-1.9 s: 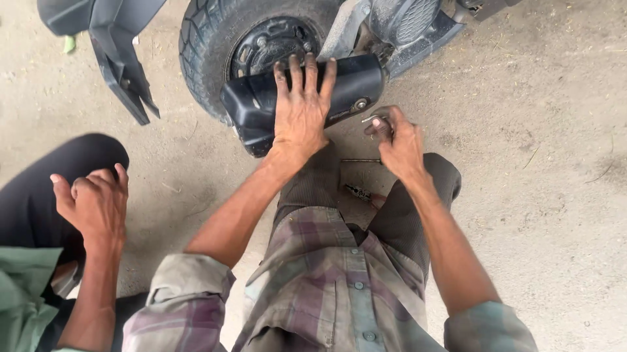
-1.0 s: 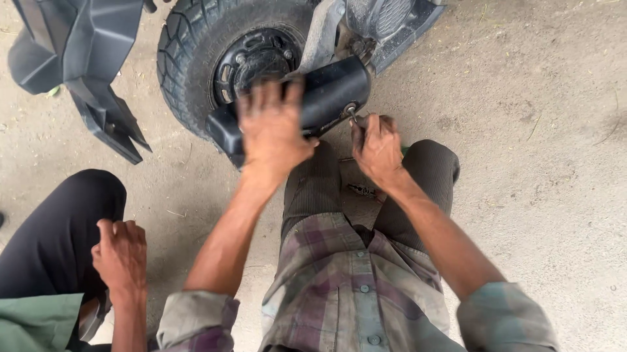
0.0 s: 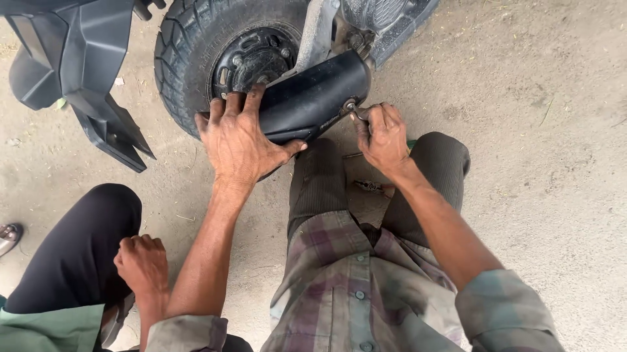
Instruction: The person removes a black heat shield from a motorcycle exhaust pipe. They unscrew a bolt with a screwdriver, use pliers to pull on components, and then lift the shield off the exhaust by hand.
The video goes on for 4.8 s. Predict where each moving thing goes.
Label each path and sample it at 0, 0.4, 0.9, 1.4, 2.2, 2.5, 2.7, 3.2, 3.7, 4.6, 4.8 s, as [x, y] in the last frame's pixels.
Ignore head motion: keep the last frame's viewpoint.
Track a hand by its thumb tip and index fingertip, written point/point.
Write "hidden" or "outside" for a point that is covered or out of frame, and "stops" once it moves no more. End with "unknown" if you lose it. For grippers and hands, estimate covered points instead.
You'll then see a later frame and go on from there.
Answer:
small silver bolt: [350, 105] [351, 109] [354, 110] [347, 111] [353, 106] [346, 107] [346, 107] [346, 107] [349, 114] [352, 114] [354, 118]
left hand: [302, 148]/[261, 86] [305, 151]/[263, 86] [302, 146]/[262, 85] [299, 153]/[257, 92] [299, 148]/[259, 84] [296, 148]/[255, 82] [296, 149]/[252, 87] [336, 162]/[319, 141] [349, 126]/[355, 125] [351, 125]/[361, 127] [356, 127]/[362, 131]
right hand: [357, 115]/[366, 116] [363, 123]/[367, 121] [354, 120]/[356, 129] [350, 121]/[358, 122] [355, 112]/[357, 112] [361, 118]/[361, 122] [357, 127]/[358, 122] [356, 134]/[353, 128] [371, 138]/[356, 124] [373, 134]/[363, 119] [376, 137]/[373, 124]

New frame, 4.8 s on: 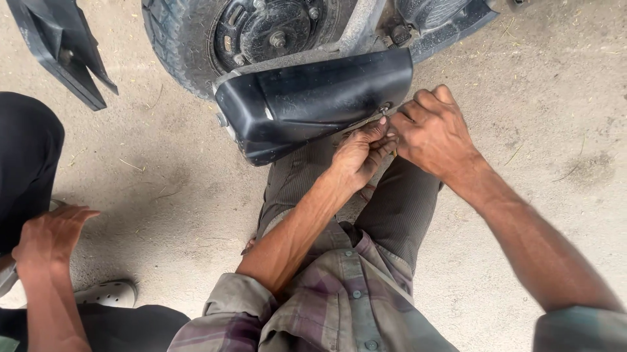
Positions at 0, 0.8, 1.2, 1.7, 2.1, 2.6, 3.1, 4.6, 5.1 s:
small silver bolt: [385, 109] [380, 103] [383, 106] [390, 102] [382, 103] [381, 108] [386, 105] [377, 98] [379, 106]
left hand: [384, 119]/[387, 125] [381, 114]/[383, 119] [382, 117]/[384, 121] [395, 112]/[396, 111] [380, 116]/[384, 120] [380, 113]/[389, 118] [386, 122]/[384, 117] [375, 107]/[379, 107] [380, 115]/[385, 122]
right hand: [401, 135]/[404, 121] [405, 122]/[401, 124] [394, 124]/[394, 116] [399, 130]/[396, 129] [392, 124]/[397, 126] [409, 127]/[402, 116] [409, 119]/[402, 122] [371, 129]/[372, 128] [398, 127]/[402, 117]

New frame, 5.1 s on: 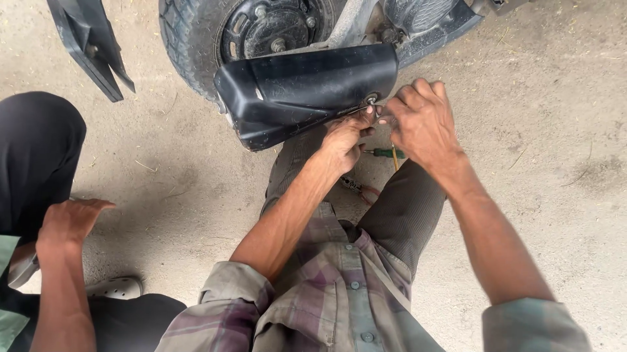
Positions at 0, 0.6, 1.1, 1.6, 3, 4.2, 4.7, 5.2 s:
left hand: [373, 108]/[379, 116] [376, 118]/[370, 117] [371, 104]/[372, 107] [377, 109]/[384, 115] [370, 114]/[369, 116] [359, 107]/[362, 111] [363, 108]/[365, 110] [371, 109]/[373, 114]
right hand: [389, 119]/[392, 108] [374, 123]/[373, 111] [371, 128]/[374, 124] [394, 114]/[395, 108] [390, 118]/[390, 107] [376, 107]/[382, 103] [381, 115]/[379, 115] [379, 116]/[381, 116]

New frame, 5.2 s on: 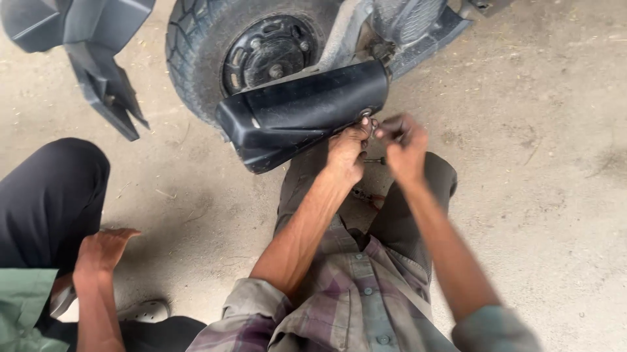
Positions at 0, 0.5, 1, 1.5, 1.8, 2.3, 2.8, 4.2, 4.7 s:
silver L-shaped hex key: [373, 125] [364, 118] [365, 119] [372, 122] [371, 120] [352, 136] [347, 137] [372, 154] [385, 167]
left hand: [370, 121]/[372, 125] [359, 115]/[365, 118] [361, 116]/[365, 119] [339, 135]/[351, 76] [330, 118]/[358, 68] [329, 121]/[357, 74] [324, 118]/[353, 74] [326, 130]/[358, 71] [325, 126]/[359, 70]
right hand: [377, 127]/[379, 127] [378, 124]/[384, 120] [376, 125]/[375, 121] [377, 129]/[381, 129] [358, 124]/[367, 122] [353, 130]/[365, 117] [349, 132]/[358, 119] [381, 170]/[379, 157] [381, 165]/[379, 156]

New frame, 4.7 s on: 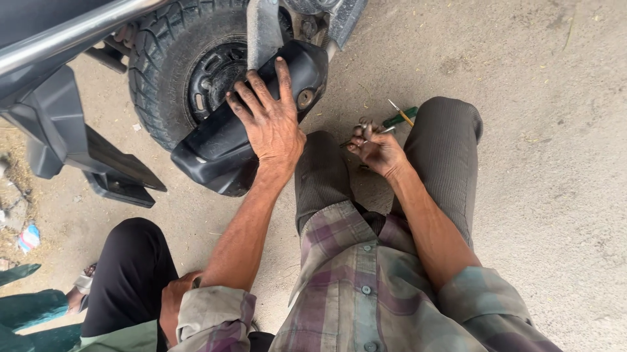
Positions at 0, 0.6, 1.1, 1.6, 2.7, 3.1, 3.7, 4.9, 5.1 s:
black exhaust heat shield: [251, 118] [251, 118] [273, 103] [251, 114] [215, 121] [213, 120] [198, 130] [286, 60] [256, 82]
silver L-shaped hex key: [385, 131] [374, 142] [366, 150] stops
red-handled pliers: [371, 170] [371, 170] [371, 170] [371, 170] [350, 129] [174, 131] [121, 139] [139, 180] [173, 161]
left hand: [287, 123]/[278, 60] [288, 112]/[284, 58] [217, 160]/[146, 152] [241, 148]/[168, 126] [242, 107]/[215, 79] [262, 93]/[245, 59] [263, 87]/[237, 62] [206, 251]/[203, 253] unknown
right hand: [370, 133]/[365, 124] [325, 113]/[352, 66] [311, 89]/[331, 33] [320, 86]/[321, 30] [372, 126]/[381, 132] [230, 75]/[197, 99] [163, 85]/[166, 119] [198, 129]/[178, 165] [220, 114]/[202, 134]

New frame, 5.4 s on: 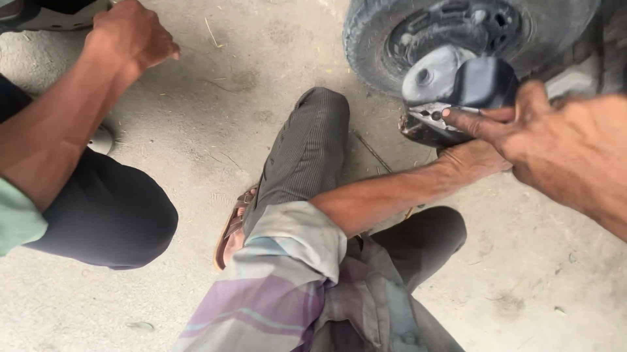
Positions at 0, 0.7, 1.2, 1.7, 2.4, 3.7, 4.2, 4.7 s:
black exhaust heat shield: [475, 103] [448, 140] [450, 129] [462, 136] [455, 147] [462, 145] [461, 134] [455, 130]
red-handled pliers: [463, 117] [404, 231] [374, 205] [374, 205] [374, 205] [340, 186] hidden hidden
left hand: [495, 149]/[517, 120] [465, 154]/[517, 138] [438, 142]/[516, 138] [431, 151]/[514, 144] [420, 107]/[405, 44] [457, 152]/[512, 146] [475, 137]/[526, 142] [478, 135]/[527, 136]
right hand: [506, 143]/[452, 119] [388, 218]/[408, 211] [448, 170]/[521, 151] [459, 176]/[513, 154] [455, 172]/[484, 168] [328, 203]/[332, 190] [285, 225]/[284, 199] [298, 192]/[305, 161]

